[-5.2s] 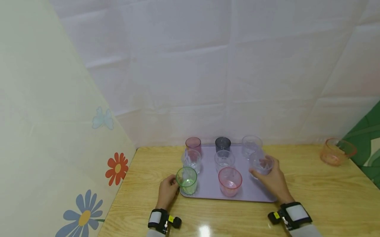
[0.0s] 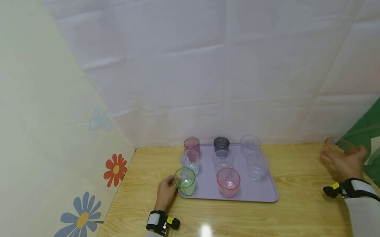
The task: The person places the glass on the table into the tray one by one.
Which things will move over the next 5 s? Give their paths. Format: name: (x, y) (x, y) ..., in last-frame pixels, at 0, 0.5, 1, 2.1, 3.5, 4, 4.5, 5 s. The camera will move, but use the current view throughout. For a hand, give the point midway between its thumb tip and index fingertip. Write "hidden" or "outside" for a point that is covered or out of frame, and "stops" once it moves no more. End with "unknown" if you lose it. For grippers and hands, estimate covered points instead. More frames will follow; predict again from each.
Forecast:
orange translucent glass: hidden hidden (335, 151) (324, 151) (313, 154) (313, 155) (312, 157) (311, 159)

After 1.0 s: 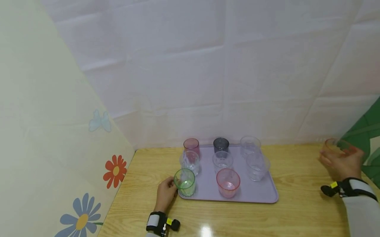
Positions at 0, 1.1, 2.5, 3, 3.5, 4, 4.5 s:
orange translucent glass: (335, 151) (324, 152) (313, 154) (313, 155) (312, 157) (311, 160) (310, 162)
right hand: (347, 147) (333, 148) (322, 151) (322, 152) (322, 154) (321, 157) (320, 160)

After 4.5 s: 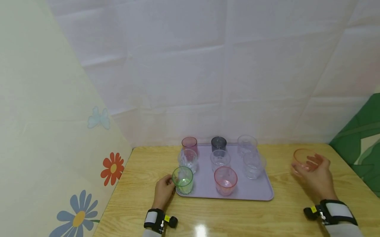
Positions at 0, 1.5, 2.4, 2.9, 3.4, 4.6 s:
orange translucent glass: (305, 161) (298, 170) (291, 173) (286, 175) (280, 179) hidden
right hand: (313, 159) (308, 166) (298, 169) (294, 174) (286, 177) unknown

